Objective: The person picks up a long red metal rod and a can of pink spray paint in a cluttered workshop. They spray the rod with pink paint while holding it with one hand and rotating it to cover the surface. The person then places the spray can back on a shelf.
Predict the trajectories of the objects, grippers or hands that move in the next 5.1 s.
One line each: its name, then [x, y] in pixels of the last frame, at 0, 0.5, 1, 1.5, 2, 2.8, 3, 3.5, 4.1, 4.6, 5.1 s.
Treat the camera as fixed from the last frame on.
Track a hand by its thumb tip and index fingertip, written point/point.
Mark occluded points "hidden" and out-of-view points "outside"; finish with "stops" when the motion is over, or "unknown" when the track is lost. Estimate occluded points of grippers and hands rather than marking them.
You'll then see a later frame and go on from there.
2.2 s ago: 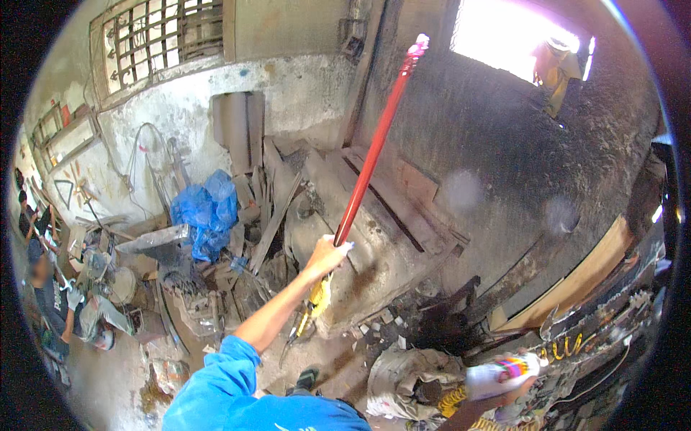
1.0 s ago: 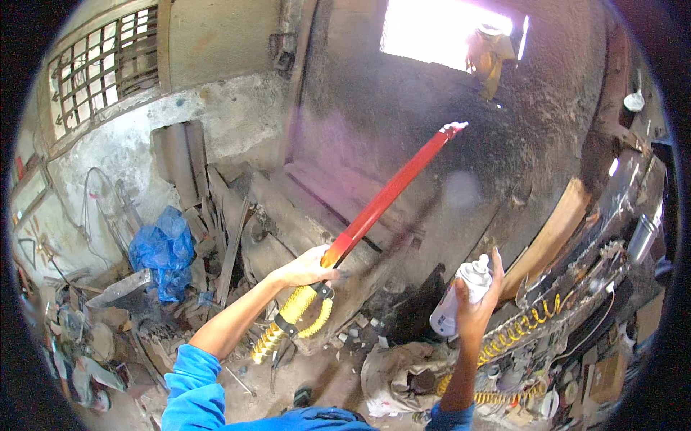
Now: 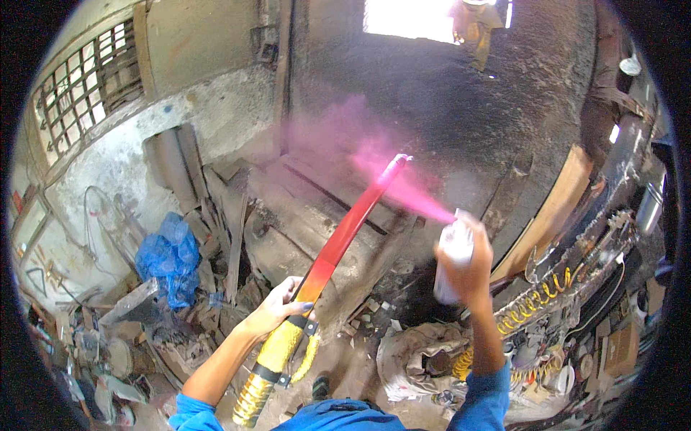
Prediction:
long red curved rod with yellow handle (sheathed sword): [335, 248] [330, 248] [330, 248] [332, 230] [332, 231] [312, 219] [300, 254] [304, 249] [314, 210] [309, 210] [327, 218]
white can of pink spray paint: [453, 259] [402, 346] [478, 205] [399, 283] [403, 287] [531, 164] [535, 221] [496, 321] [443, 252] [406, 212] [526, 190]
left hand: [312, 307]/[314, 287] [308, 308]/[309, 288] [292, 333]/[297, 308] [311, 303]/[301, 289] [309, 305]/[294, 297] [300, 307]/[294, 299] [315, 318]/[319, 318] [329, 343]/[337, 334] [319, 303]/[300, 287] [303, 310]/[283, 290] [319, 328]/[307, 309]
right hand: [435, 245]/[460, 212] [379, 353]/[401, 318] [473, 185]/[490, 162] [384, 292]/[397, 260] [393, 290]/[397, 274] [574, 126]/[559, 109] [565, 204]/[543, 181] [526, 303]/[522, 270] [423, 247]/[452, 203] [384, 202]/[389, 150] [593, 166]/[570, 131]

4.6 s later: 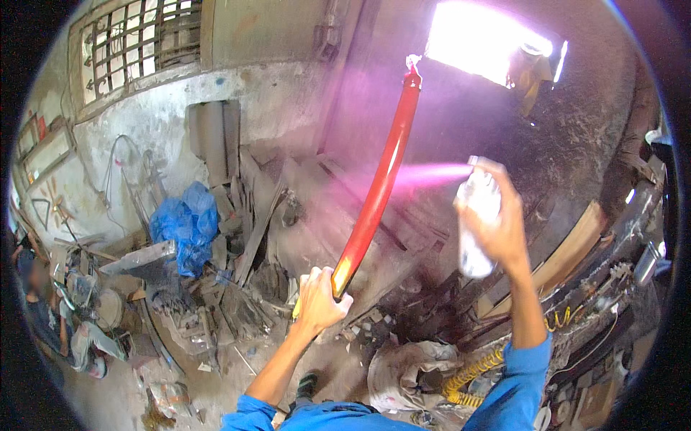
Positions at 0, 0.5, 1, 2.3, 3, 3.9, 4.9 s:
long red curved rod with yellow handle (sheathed sword): [374, 207] [389, 218] [380, 214] [365, 198] [372, 179] [317, 179] [339, 167]
white can of pink spray paint: [477, 221] [554, 225] [456, 317] [465, 257] [392, 323] [544, 268] [396, 295]
left hand: [346, 297]/[332, 275] [358, 316]/[350, 297] [357, 290]/[348, 277] [343, 279]/[335, 262] [343, 272]/[333, 259] [261, 227]/[269, 212] [293, 201]/[293, 181]
right hand: [463, 210]/[474, 172] [605, 214]/[593, 186] [448, 316]/[468, 275] [447, 255]/[469, 219] [378, 326]/[380, 300] [556, 233]/[589, 207] [377, 289]/[412, 255]

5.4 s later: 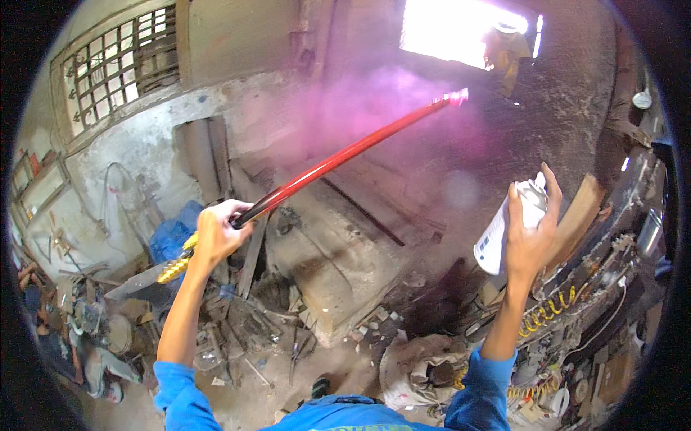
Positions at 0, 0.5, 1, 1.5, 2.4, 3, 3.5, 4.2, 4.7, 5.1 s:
long red curved rod with yellow handle (sheathed sword): [322, 169] [332, 171] [332, 173] [379, 239] [336, 258] [344, 210] [332, 203] [304, 209] [288, 208] [289, 199]
white can of pink spray paint: [510, 226] [429, 221] [413, 254] [542, 240] [504, 302] [432, 293] [393, 318] [427, 226] [387, 278] [411, 326]
left hand: [250, 226]/[250, 206] [277, 230]/[278, 217] [273, 241]/[284, 232] [333, 346]/[339, 338] [336, 333]/[334, 325] [335, 308]/[322, 294] [322, 309]/[310, 295] [297, 318]/[287, 306] [291, 315]/[287, 306] [293, 317]/[293, 306]
right hand: [511, 193]/[539, 170] [411, 209]/[436, 171] [398, 257]/[419, 218] [567, 237]/[555, 210] [531, 280]/[536, 262] [423, 292]/[433, 261] [380, 337]/[361, 298] [410, 233]/[424, 190] [381, 276]/[376, 256] [390, 337]/[391, 313]

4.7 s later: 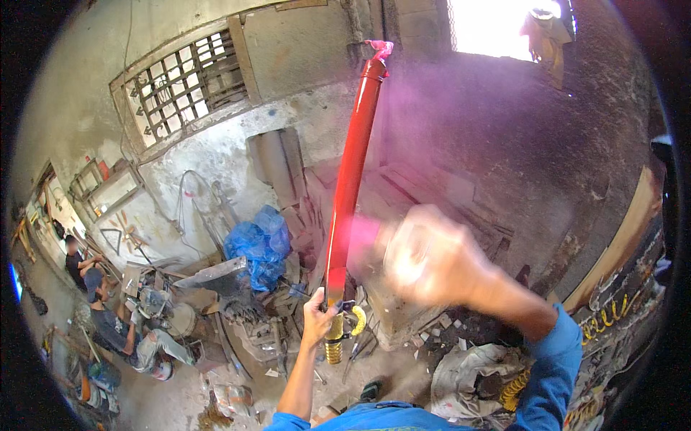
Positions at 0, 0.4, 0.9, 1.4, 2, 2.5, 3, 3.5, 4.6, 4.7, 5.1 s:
long red curved rod with yellow handle (sheathed sword): [345, 205] [347, 197] [348, 205] [357, 207] [359, 200] [359, 192] [335, 181] [314, 172] [398, 217] [399, 229] [384, 225]
white can of pink spray paint: [408, 256] [428, 305] [491, 150] [474, 327] [501, 175] [519, 149] [503, 189] [483, 173] [514, 208] [516, 227] [509, 229]
left hand: [341, 302]/[339, 293] [343, 304]/[345, 294] [330, 310]/[346, 308] [334, 297]/[352, 303] [347, 302]/[354, 299] [341, 293]/[336, 285] [312, 283]/[299, 271] [266, 252]/[253, 233] [364, 317]/[386, 321] [371, 323]/[395, 330] [383, 325]/[404, 335]
right hand: [405, 255]/[396, 233] [410, 315]/[405, 287] [481, 125]/[510, 81] [445, 336]/[483, 290] [473, 161]/[491, 109] [506, 98]/[521, 56] [501, 155]/[524, 101] [466, 159]/[491, 99] [510, 185]/[560, 139] [509, 201]/[564, 153] [490, 228]/[553, 174]

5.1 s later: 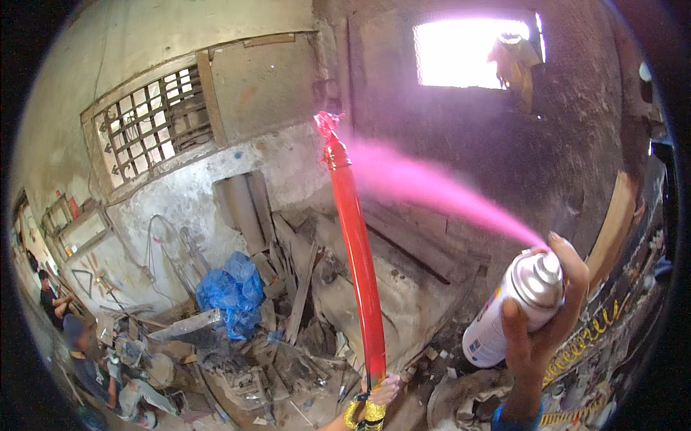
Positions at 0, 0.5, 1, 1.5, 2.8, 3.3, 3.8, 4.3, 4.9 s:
long red curved rod with yellow handle (sheathed sword): [363, 280] [397, 263] [405, 261] [431, 282] [447, 289] [583, 421] hidden hidden hidden
white can of pink spray paint: [512, 309] [453, 366] [520, 323] [524, 400] outside hidden hidden hidden hidden
left hand: [374, 379]/[396, 384] [367, 376]/[391, 369] [365, 374]/[388, 372] [382, 388]/[399, 383] [432, 396]/[433, 382] [540, 400]/[551, 392] unknown
right hand: [495, 316]/[554, 241] [429, 361]/[506, 297] [530, 305]/[584, 266] [519, 390]/[582, 348] unknown

